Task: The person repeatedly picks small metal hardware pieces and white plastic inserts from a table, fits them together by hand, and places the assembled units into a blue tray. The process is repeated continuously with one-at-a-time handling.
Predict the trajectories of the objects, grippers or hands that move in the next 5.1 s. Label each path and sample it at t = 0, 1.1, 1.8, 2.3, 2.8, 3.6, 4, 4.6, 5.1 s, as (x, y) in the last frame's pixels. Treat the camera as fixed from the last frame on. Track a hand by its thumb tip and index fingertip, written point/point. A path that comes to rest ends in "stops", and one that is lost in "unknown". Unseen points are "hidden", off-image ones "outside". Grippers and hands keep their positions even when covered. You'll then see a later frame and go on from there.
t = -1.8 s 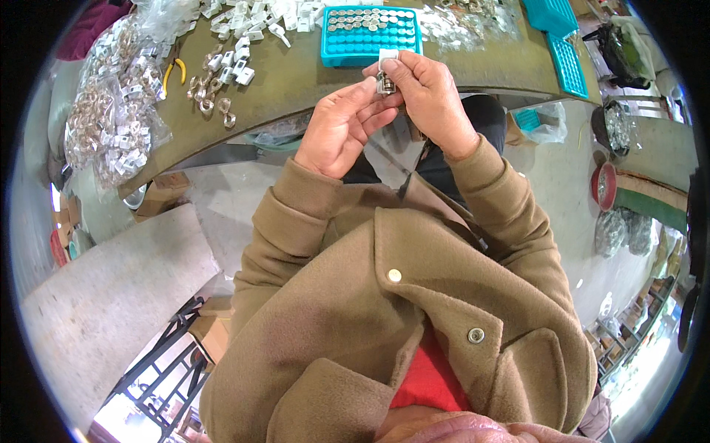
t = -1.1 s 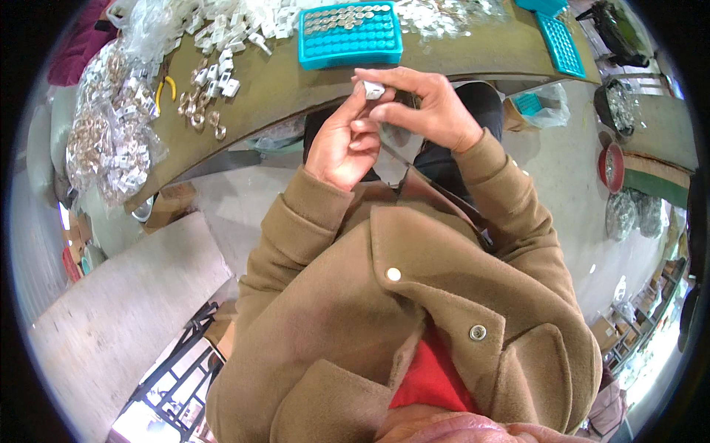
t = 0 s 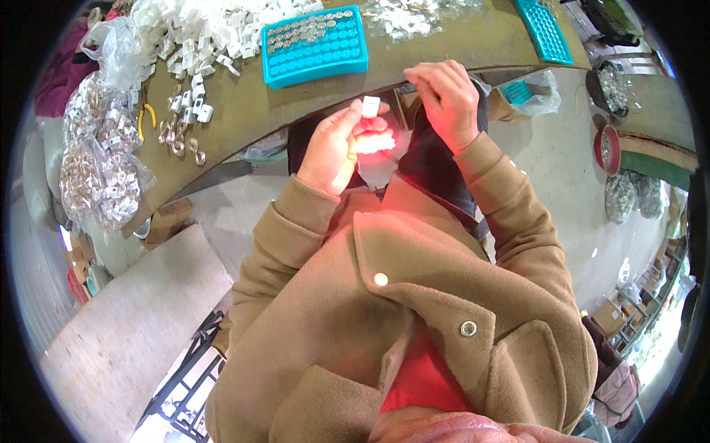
white battery case with copper light string: (371, 107) (346, 107) (172, 102) (182, 100) stops
coiled copper light string with green circuit board: hidden hidden hidden (405, 5) (357, 46) (321, 132) (324, 139) (310, 112) (328, 131)
left hand: (354, 103)/(380, 107) (334, 102)/(347, 105) (177, 106)/(167, 101) (165, 118)/(146, 114) (311, 67)/(338, 59) (311, 92)/(328, 94) (316, 95)/(314, 94) (305, 103)/(303, 100) (229, 80)/(225, 89)
right hand: (414, 79)/(410, 72) (364, 105)/(362, 100) (438, 15)/(445, 15) (423, 10)/(422, 3) (390, 34)/(380, 23) (336, 81)/(321, 66) (326, 82)/(325, 76) (335, 72)/(331, 66) (319, 101)/(325, 100)

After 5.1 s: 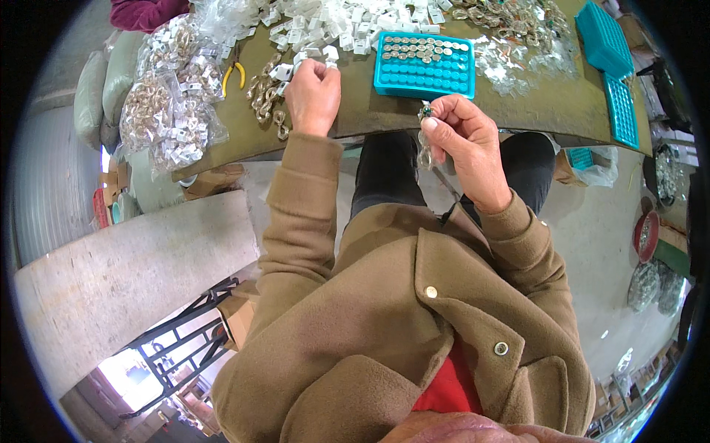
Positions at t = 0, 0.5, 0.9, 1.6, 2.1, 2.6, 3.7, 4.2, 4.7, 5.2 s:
coiled copper light string with green circuit board: (426, 152) (452, 163) (443, 169) (423, 172) (433, 169) (445, 144) (433, 138) (433, 138) (436, 146) (443, 137)
white hinged plastic battery case: (331, 55) (413, 122) (408, 104) (416, 95) (417, 100) (388, 106) (405, 97) (404, 95) (409, 100) (418, 92)
left hand: (332, 68)/(324, 76) (396, 124)/(400, 112) (402, 116)/(411, 104) (403, 114)/(406, 90) (412, 114)/(412, 101) (379, 110)/(391, 106) (404, 110)/(412, 106) (405, 110)/(412, 104) (409, 116)/(417, 111) (414, 111)/(424, 99)
right hand: (426, 122)/(431, 123) (434, 112)/(434, 115) (431, 117)/(428, 123) (423, 122)/(422, 121) (421, 122)/(420, 120) (423, 132)/(420, 124) (423, 69)/(429, 37) (467, 51)/(461, 41) (464, 49)/(463, 43) (458, 58)/(463, 50)

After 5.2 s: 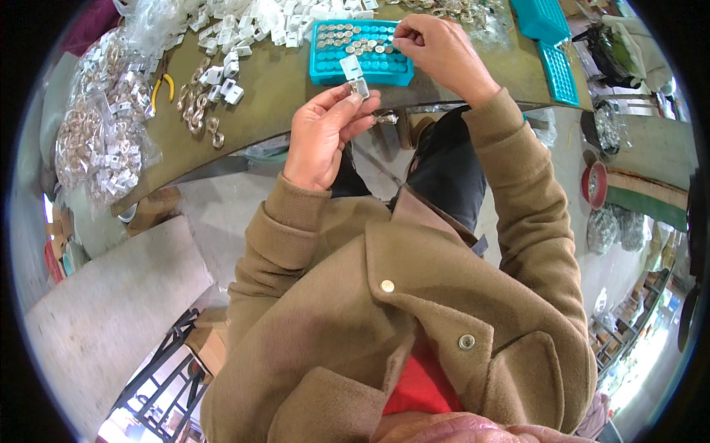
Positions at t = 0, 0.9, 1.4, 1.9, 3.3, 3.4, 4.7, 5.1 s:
coiled copper light string with green circuit board: (385, 119) (379, 125) (380, 134) hidden (377, 138) (376, 142) (391, 160) (392, 155)
white hinged plastic battery case: (355, 78) (359, 82) (357, 83) (364, 81) (363, 108) (365, 108) (404, 121) (401, 118)
left hand: (353, 96)/(361, 84) (355, 99)/(361, 89) (351, 92)/(363, 95) (361, 99)/(368, 93) (345, 103)/(360, 107) (345, 103)/(361, 107) (398, 116)/(412, 124) (387, 110)/(407, 117)
right hand: (394, 39)/(399, 32) (374, 102)/(371, 95) (391, 46)/(393, 39) (373, 84)/(378, 80) (370, 112)/(351, 95) (368, 117)/(351, 93) (451, 104)/(453, 86) (454, 99)/(451, 90)

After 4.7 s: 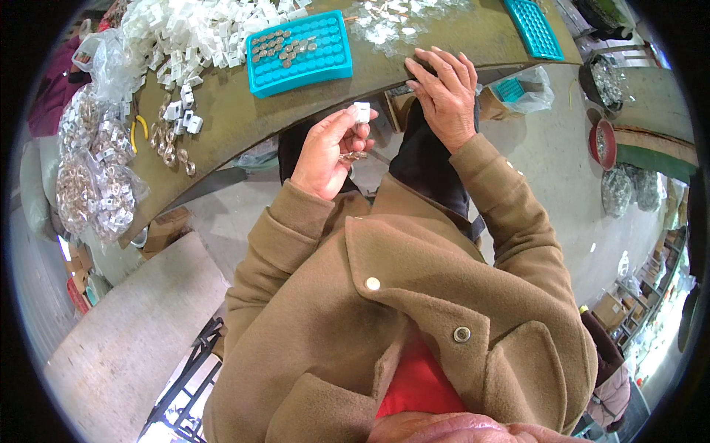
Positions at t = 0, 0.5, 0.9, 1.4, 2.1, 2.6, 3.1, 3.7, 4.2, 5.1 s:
coiled copper light string with green circuit board: (354, 156) (353, 151) (344, 157) (337, 154) (337, 148) (335, 155) (333, 163) (333, 169) (328, 172) (312, 173)
white hinged plastic battery case: (361, 113) (356, 110) (348, 111) (337, 111) (337, 110) (328, 102) (313, 112) (306, 126) (301, 128) hidden
left hand: (351, 110)/(372, 114) (337, 106)/(363, 108) (330, 107)/(354, 110) (319, 108)/(340, 112) (324, 105)/(339, 113) (320, 101)/(339, 97) (321, 106)/(332, 104) (326, 114)/(334, 122) (321, 117)/(329, 123) (290, 117)/(308, 117)
right hand: (413, 83)/(409, 64) (411, 78)/(405, 69) (361, 105)/(358, 99) (351, 108)/(351, 104) (352, 105)/(351, 101) outside outside outside outside outside

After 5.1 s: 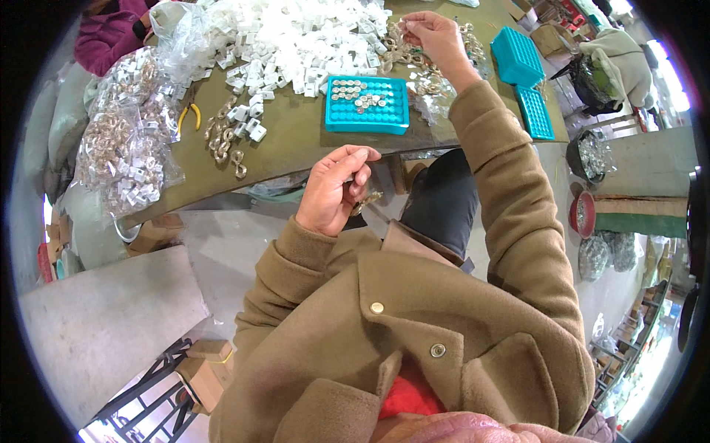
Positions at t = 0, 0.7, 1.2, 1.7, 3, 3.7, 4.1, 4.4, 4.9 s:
coiled copper light string with green circuit board: (367, 200) (321, 136) (335, 140) (352, 127) (306, 158) (285, 152) (325, 179) (346, 182) (344, 180)
white hinged plastic battery case: hidden hidden hidden (326, 99) hidden hidden hidden (333, 139) (328, 137)
coiled copper light string with green circuit board: (406, 47) hidden hidden (348, 73) (372, 145) (363, 161) (383, 168) stops
white hinged plastic battery case: hidden hidden hidden hidden hidden (294, 98) (338, 128) (349, 119) (358, 107)
left hand: (361, 152)/(374, 157) (302, 90)/(314, 88) (317, 92)/(330, 91) (352, 84)/(347, 71) (317, 111)/(317, 116) (295, 103)/(295, 109) (330, 123)/(339, 125) (355, 130)/(355, 123) (355, 125)/(353, 111)
right hand: (413, 18)/(406, 15) outside outside (364, 64)/(359, 56) (384, 113)/(385, 114) (361, 125)/(364, 127) (359, 135)/(361, 130) (378, 126)/(374, 129) (379, 125)/(375, 128)

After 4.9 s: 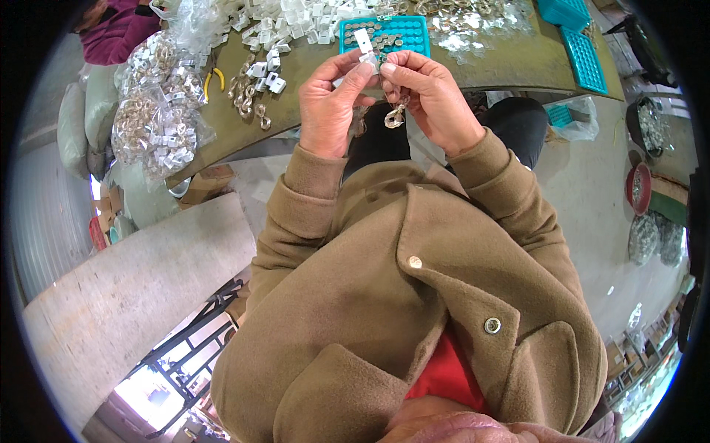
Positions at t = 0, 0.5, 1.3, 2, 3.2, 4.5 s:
coiled copper light string with green circuit board: (359, 125) hidden hidden (364, 131) (367, 126) (373, 145)
white hinged plastic battery case: (338, 83) (343, 82) (343, 94) (344, 104) (339, 107) hidden
coiled copper light string with green circuit board: (397, 112) (399, 113) (395, 114) (398, 65) (395, 64) (405, 107)
white hinged plastic battery case: (366, 49) (375, 50) (375, 58) (347, 64) (340, 65) (380, 89)
left hand: (364, 68)/(364, 54) (373, 69)/(368, 48) (373, 75)/(371, 61) (344, 67)/(356, 61) (336, 66)/(349, 58) (379, 97)/(387, 93)
right hand: (389, 66)/(385, 69) (388, 65)/(388, 68) (381, 74)/(383, 73) (381, 69)/(376, 58) (383, 65)/(385, 57) (404, 43)/(407, 40)

